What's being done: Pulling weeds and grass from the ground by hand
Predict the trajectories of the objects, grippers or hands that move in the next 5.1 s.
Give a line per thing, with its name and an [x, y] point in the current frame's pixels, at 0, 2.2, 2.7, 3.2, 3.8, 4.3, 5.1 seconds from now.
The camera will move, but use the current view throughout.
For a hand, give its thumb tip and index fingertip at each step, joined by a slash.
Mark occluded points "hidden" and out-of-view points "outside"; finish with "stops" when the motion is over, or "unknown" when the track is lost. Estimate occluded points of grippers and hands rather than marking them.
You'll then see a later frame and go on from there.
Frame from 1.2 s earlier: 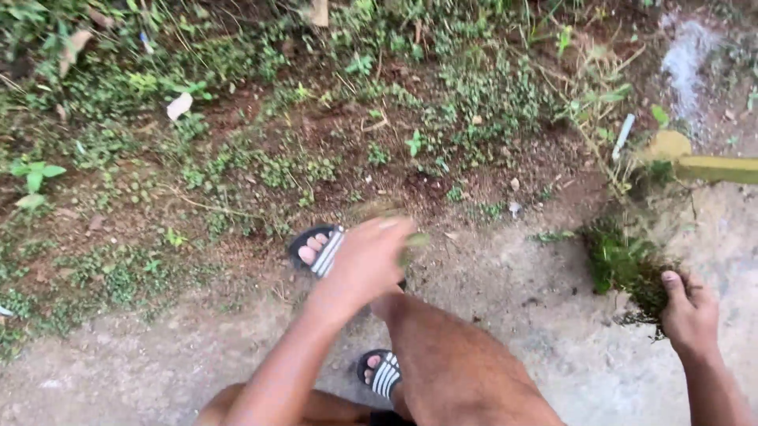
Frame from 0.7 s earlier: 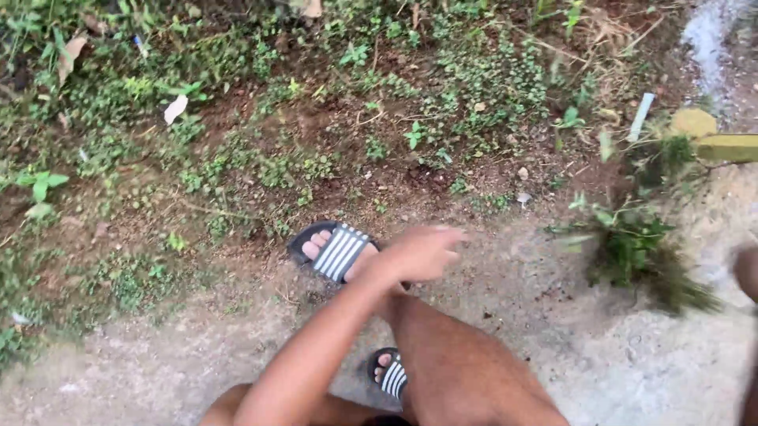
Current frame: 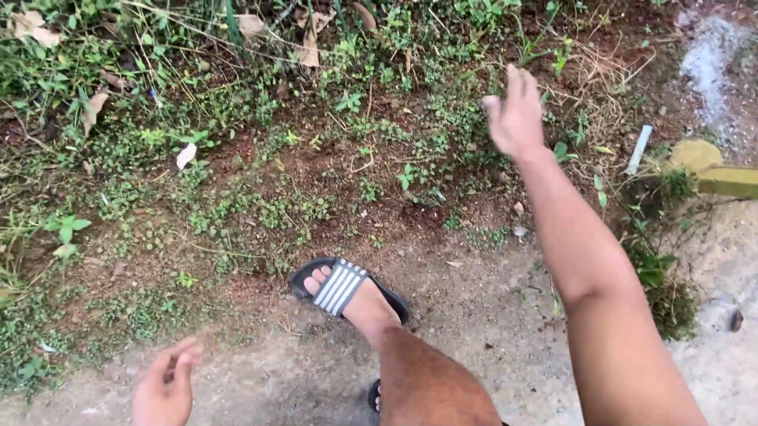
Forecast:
right hand: [485, 93]/[505, 70] outside outside outside outside outside outside

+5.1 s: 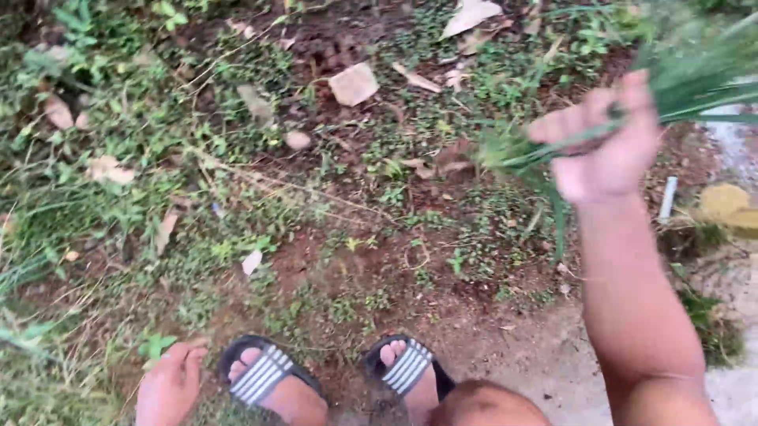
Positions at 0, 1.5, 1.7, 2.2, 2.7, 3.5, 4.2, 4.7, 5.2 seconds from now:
tuft of long green grass: [634, 109] [683, 255] hidden hidden hidden hidden hidden hidden hidden
bunch of thin grass stalks: hidden hidden hidden hidden hidden [141, 365] outside outside outside
bunch of leafy weeds: hidden hidden hidden hidden hidden hidden [180, 299] [138, 310] [107, 294]
right hand: [629, 78]/[598, 133] [489, 201]/[488, 191] [406, 227]/[399, 213] [243, 361]/[246, 343] [306, 352]/[311, 343] outside [174, 301]/[186, 295] [131, 318]/[139, 326] [115, 297]/[127, 320]

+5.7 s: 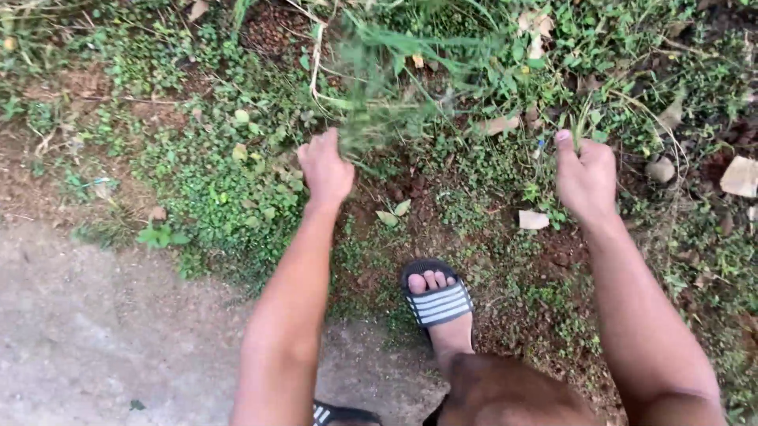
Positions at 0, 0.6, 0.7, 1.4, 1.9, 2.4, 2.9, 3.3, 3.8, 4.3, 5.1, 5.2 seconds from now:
bunch of thin grass stalks: [355, 130] [225, 225] [157, 280] [200, 302] [207, 276] [206, 293] [181, 294] [192, 260] [265, 228] [269, 198] [108, 232] [136, 212]
bunch of leafy weeds: [578, 128] [429, 163] [399, 177] [313, 241] [345, 210] [390, 123] [403, 98] [271, 245] [330, 225] [272, 188] [221, 163] [245, 170]
left hand: [340, 160]/[339, 138] [247, 240]/[261, 237] [187, 291]/[208, 291] [216, 330]/[208, 314] [218, 309]/[208, 294] [218, 313]/[218, 306] [194, 315]/[192, 313] [205, 280]/[193, 270] [285, 258]/[248, 209] [255, 224]/[263, 212] [134, 243]/[129, 245] [178, 224]/[140, 219]
right hand: [556, 136]/[555, 179] [425, 174]/[439, 192] [395, 190]/[410, 196] [323, 239]/[324, 228] [357, 223]/[363, 227] [394, 110]/[387, 131] [398, 112]/[414, 131] [273, 249]/[250, 228] [352, 233]/[338, 231] [279, 201]/[283, 204] [234, 175]/[227, 181] [255, 178]/[260, 184]

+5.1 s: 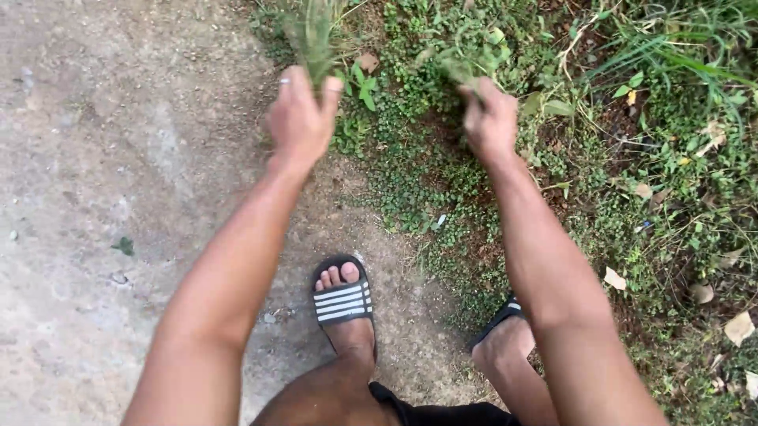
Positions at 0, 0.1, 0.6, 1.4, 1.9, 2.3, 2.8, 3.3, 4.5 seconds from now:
bunch of thin grass stalks: [315, 53] [349, 56] [359, 79] [423, 139] [429, 153] [425, 197] [447, 198] [441, 197] [495, 258]
bunch of leafy weeds: [471, 73] [493, 95] [519, 73] [544, 103] [509, 148] [511, 160] [560, 157] [488, 123] [544, 219]
left hand: [333, 83]/[313, 81] [381, 97]/[338, 65] [317, 100]/[336, 93] [412, 180]/[411, 130] [394, 151]/[400, 150] [386, 189]/[398, 198] [418, 210]/[430, 187] [409, 190]/[417, 190] [456, 239]/[479, 231]
right hand: [472, 93]/[455, 92] [499, 108]/[489, 116] [439, 47]/[455, 29] [548, 121]/[543, 129] [471, 186]/[473, 163] [485, 194]/[476, 182] [547, 173]/[548, 173] [465, 151]/[470, 127] [571, 263]/[542, 245]

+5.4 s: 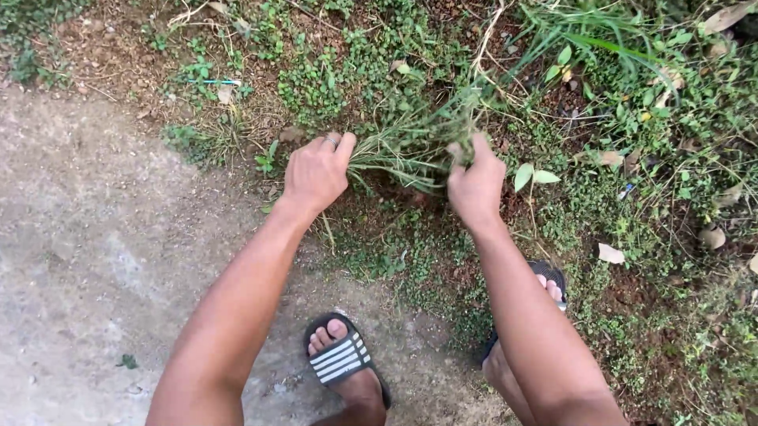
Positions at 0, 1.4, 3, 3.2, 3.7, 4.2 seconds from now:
bunch of thin grass stalks: [379, 151] [514, 174] hidden hidden hidden hidden
bunch of leafy weeds: [464, 124] [561, 219] hidden hidden hidden hidden
left hand: [339, 154]/[344, 148] [555, 177]/[554, 161] [483, 298]/[495, 294] [452, 260]/[478, 236] [401, 186]/[407, 157] [377, 220]/[386, 192]
right hand: [455, 158]/[453, 148] [576, 192]/[563, 192] [483, 402]/[476, 395] outside [481, 332]/[493, 314] [464, 267]/[479, 243]

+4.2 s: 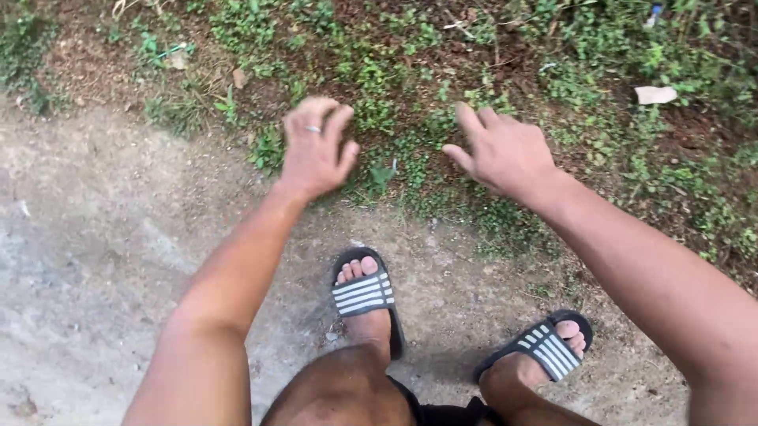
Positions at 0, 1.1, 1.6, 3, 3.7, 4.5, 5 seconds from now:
handful of small weeds with soil: [503, 207] [503, 207] [544, 225] [552, 169] [503, 163] [563, 265] [722, 394]
small green leafy weeds: [379, 178] [379, 178] [382, 183] [439, 203] [432, 103] [557, 250] hidden
left hand: [352, 139]/[347, 104] [353, 186]/[352, 186] [367, 181]/[376, 183] [429, 183]/[432, 190] [426, 114]/[443, 108] [512, 272]/[561, 277] [406, 104]/[396, 38]
right hand: [451, 151]/[462, 122] [524, 225]/[529, 203] [546, 236]/[543, 228] [558, 168]/[551, 161] [516, 166]/[499, 160] [568, 227]/[552, 243] [704, 373]/[731, 376]

